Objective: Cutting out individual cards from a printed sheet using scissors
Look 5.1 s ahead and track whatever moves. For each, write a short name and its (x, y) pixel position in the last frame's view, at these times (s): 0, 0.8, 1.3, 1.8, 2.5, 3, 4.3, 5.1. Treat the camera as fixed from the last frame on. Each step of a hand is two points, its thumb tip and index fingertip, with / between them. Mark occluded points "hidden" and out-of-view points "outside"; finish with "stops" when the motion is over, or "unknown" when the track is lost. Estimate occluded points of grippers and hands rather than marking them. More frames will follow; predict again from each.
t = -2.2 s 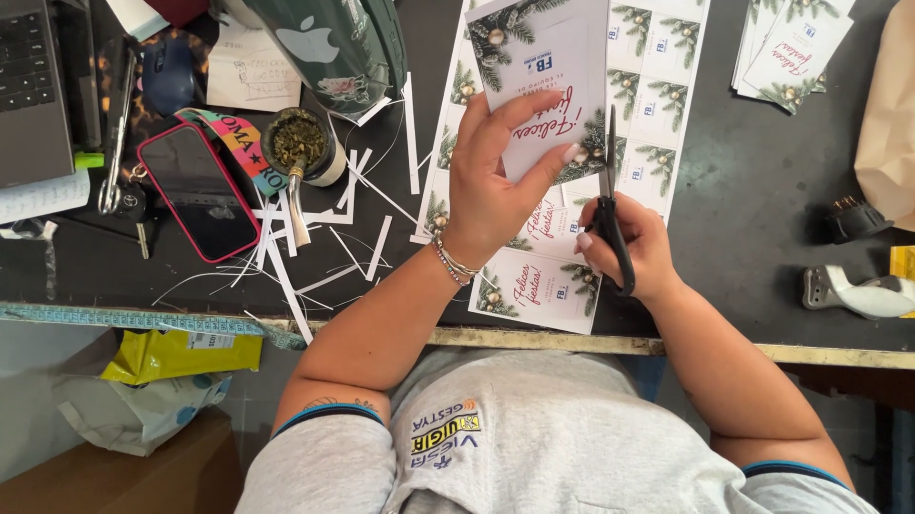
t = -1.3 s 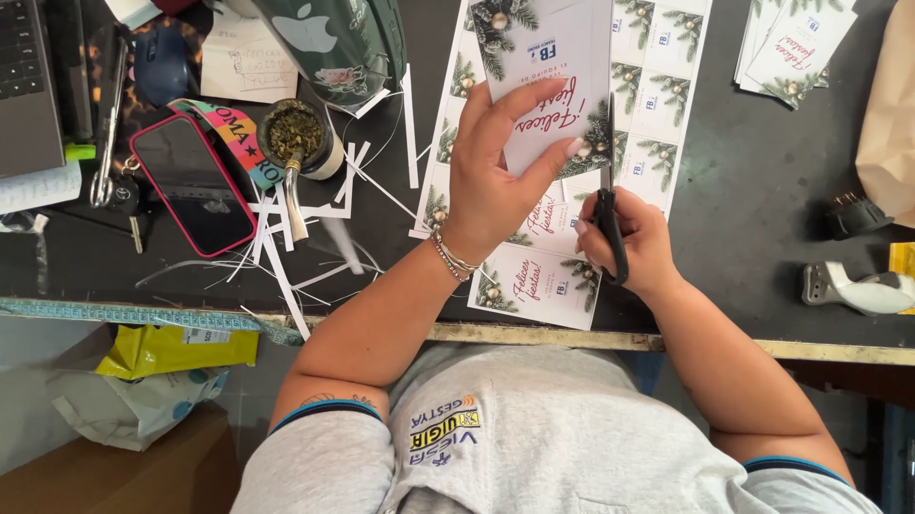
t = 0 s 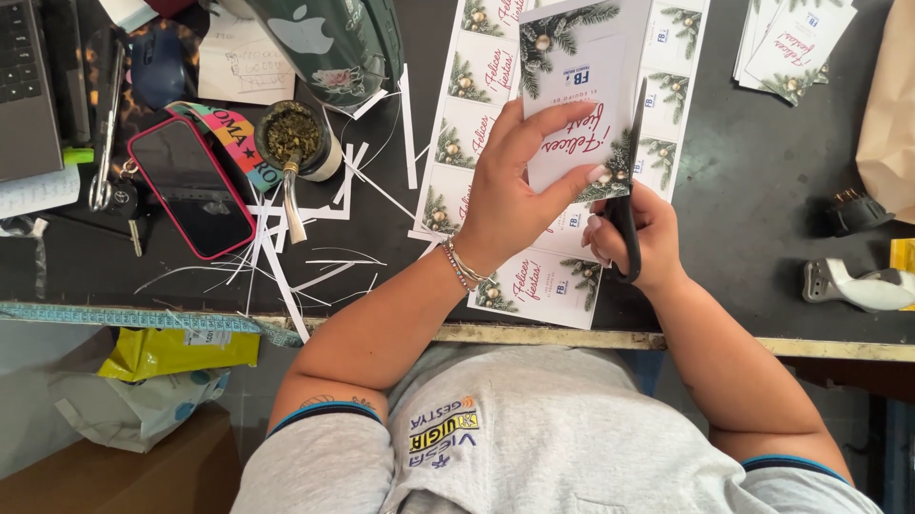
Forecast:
black-handled scissors: (628, 191) (625, 190) (637, 185) (655, 179) (654, 178) (654, 176) (677, 167) (751, 119)
single holiday greeting card: (582, 100) (581, 101) (599, 109) (619, 131) (619, 133) (618, 132) (634, 155) (615, 193)
left hand: (596, 170)/(587, 107) (598, 171)/(588, 108) (610, 184)/(603, 115) (618, 198)/(618, 136) (619, 201)/(618, 139) (620, 201)/(618, 140) (632, 221)/(635, 160) (582, 246)/(606, 218)
right hand: (595, 216)/(598, 213) (590, 214)/(592, 200) (596, 212)/(604, 208) (613, 201)/(619, 204) (615, 200)/(618, 201) (611, 198)/(617, 199) (611, 219)/(633, 182) (720, 144)/(704, 136)

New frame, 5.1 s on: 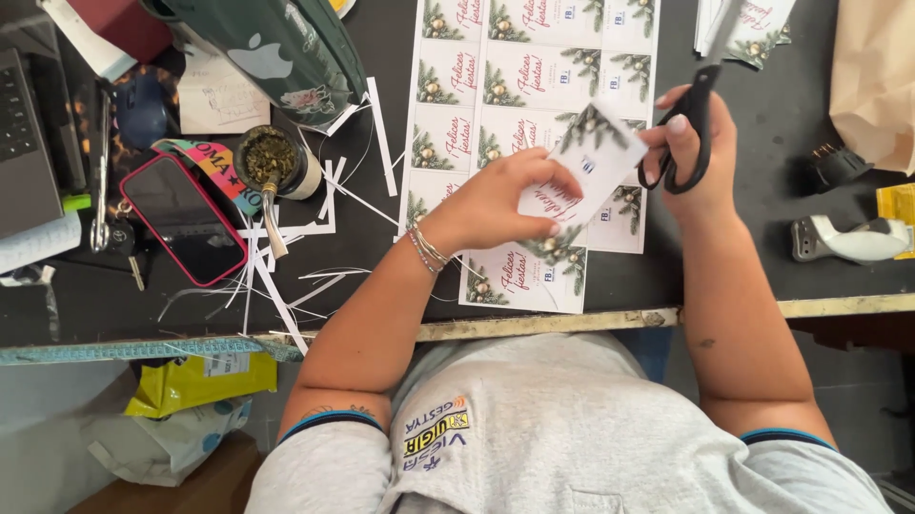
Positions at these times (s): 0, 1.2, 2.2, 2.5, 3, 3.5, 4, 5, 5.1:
black-handled scissors: (702, 86) (656, 109) (563, 180) stops
single holiday greeting card: (579, 174) (523, 133) (470, 149) stops
left hand: (554, 230)/(574, 200) (580, 168)/(573, 191) (549, 137)/(540, 149) (551, 159)/(528, 130) (548, 158)/(526, 135) (550, 159)/(530, 140) (549, 161)/(530, 143) (551, 165)/(538, 154) (548, 164)/(535, 155)
right hand: (674, 113)/(663, 109) (593, 158)/(619, 134) (543, 237)/(545, 217) (543, 235)/(544, 215) (543, 233)/(545, 213) (544, 224)/(546, 214) (550, 220)/(549, 215) stops

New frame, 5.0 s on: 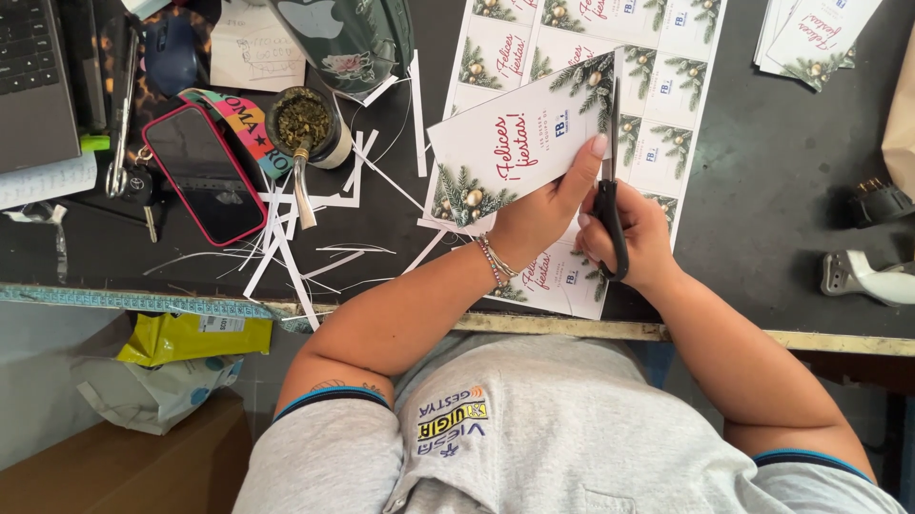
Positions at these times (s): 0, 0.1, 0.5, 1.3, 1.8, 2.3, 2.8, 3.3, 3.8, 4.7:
black-handled scissors: (608, 181) (607, 182) (606, 180) (626, 181) (626, 181) (663, 144) (740, 126) (882, 120) outside (835, 91)
single holiday greeting card: (522, 140) (521, 140) (521, 141) (538, 154) (539, 155) (534, 131) (602, 150) (685, 142) outside (803, 17)
left hand: (599, 167)/(585, 153) (596, 165)/(582, 154) (598, 167)/(584, 160) (610, 174)/(597, 173) (615, 171)/(601, 174) (616, 152)/(594, 190) (611, 145)/(555, 121) (654, 154)/(652, 80) (820, 5)/outside (553, 262)/(561, 191)
right hand: (586, 219)/(587, 219) (586, 219)/(586, 219) (583, 217)/(585, 216) (595, 213)/(600, 213) (593, 210)/(598, 213) (623, 175)/(621, 176) (656, 176)/(694, 150) (840, 102)/(839, 110) (860, 101)/(867, 106) (771, 93)/(784, 96)

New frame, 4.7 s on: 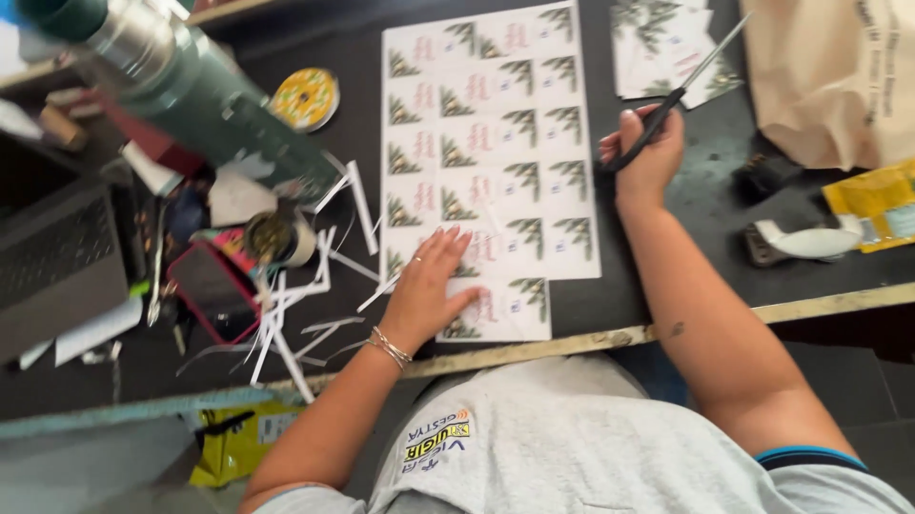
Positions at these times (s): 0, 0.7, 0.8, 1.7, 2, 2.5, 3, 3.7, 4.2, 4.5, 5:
black-handled scissors: (675, 97) (646, 105) (647, 108) (627, 114) (626, 114) (576, 138) (592, 116) (534, 144) (532, 144) (532, 145) (558, 126)
left hand: (483, 293)/(471, 234) (391, 311)/(367, 283) (364, 311)/(348, 284) (439, 341)/(435, 300) (466, 337)/(460, 288) (423, 395)/(396, 307) (521, 364)/(528, 265) (487, 336)/(456, 263) (483, 337)/(454, 265) (484, 335)/(455, 259) (409, 290)/(398, 259)
right hand: (627, 113)/(639, 112) (609, 125)/(621, 127) (609, 130)/(621, 132) (594, 140)/(608, 138) (591, 140)/(602, 142) (563, 163)/(580, 137) (581, 147)/(599, 127) (535, 185)/(544, 154) (536, 184)/(544, 153) (537, 186)/(547, 153) (551, 172)/(569, 136)

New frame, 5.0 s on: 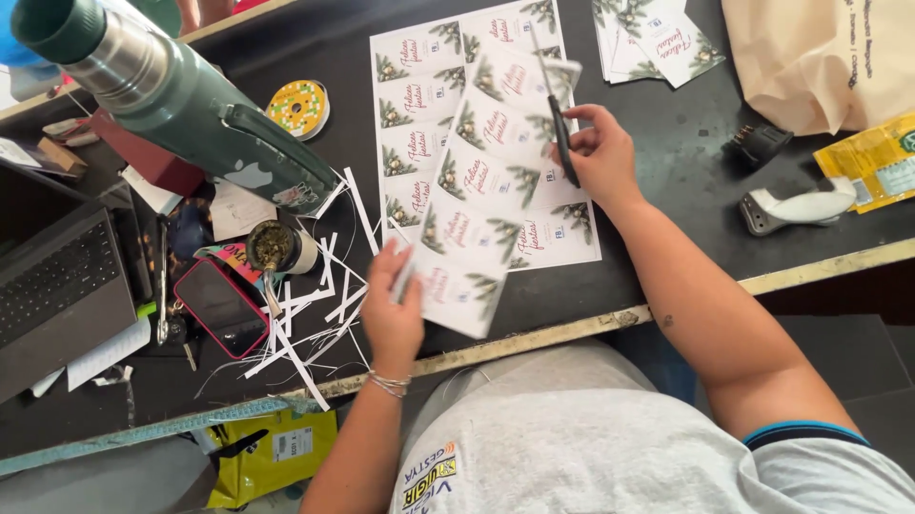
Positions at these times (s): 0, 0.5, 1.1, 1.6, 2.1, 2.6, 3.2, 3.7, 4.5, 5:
black-handled scissors: (555, 109) (640, 52) (604, 208) (649, 233) (627, 229) (730, 243) (844, 254) (834, 265) (719, 315) (673, 340)
strip of five printed cards: (483, 188) (412, 218) (457, 259) (563, 336) (615, 399) (541, 389) (555, 234) (530, 217) (485, 211) (460, 210)
left hand: (420, 281)/(407, 251) (354, 306)/(344, 301) (481, 393)/(515, 398) (505, 493)/(540, 512) (455, 454)/(465, 490) (370, 332)/(344, 316) (501, 285)/(491, 270) (552, 278)/(558, 311) (508, 258)/(526, 273) (488, 254)/(508, 258)
right hand: (551, 155)/(566, 117) (602, 105)/(635, 68) (582, 241)/(595, 199) (626, 275)/(627, 256) (614, 276)/(596, 239) (739, 243)/(713, 233) (760, 258)/(814, 255) (747, 270)/(802, 269) (658, 344)/(690, 310) (634, 375)/(658, 319)

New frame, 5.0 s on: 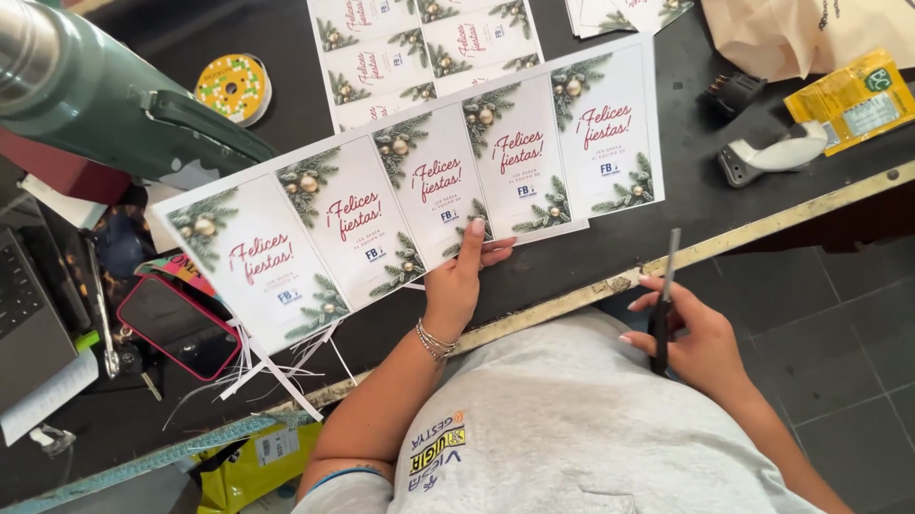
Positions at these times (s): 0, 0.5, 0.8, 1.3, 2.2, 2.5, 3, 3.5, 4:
black-handled scissors: (665, 300) (612, 290) (605, 287) (596, 259) stops
strip of five printed cards: (433, 188) (417, 185) (415, 188) (434, 199) (443, 205) (443, 204) (442, 202) stops
left hand: (473, 235)/(494, 236) (466, 241)/(486, 232) (468, 242)/(488, 235) (484, 252)/(505, 250) (491, 256)/(513, 256) (493, 254)/(516, 255) (491, 250)/(514, 251) (492, 249)/(516, 250) (496, 256)/(518, 255)
right hand: (630, 339)/(648, 281) (595, 343)/(597, 283) (586, 341)/(583, 293) (583, 314)/(567, 280) (579, 304)/(567, 278) (579, 296)/(571, 283) (574, 293)/(572, 287) stops

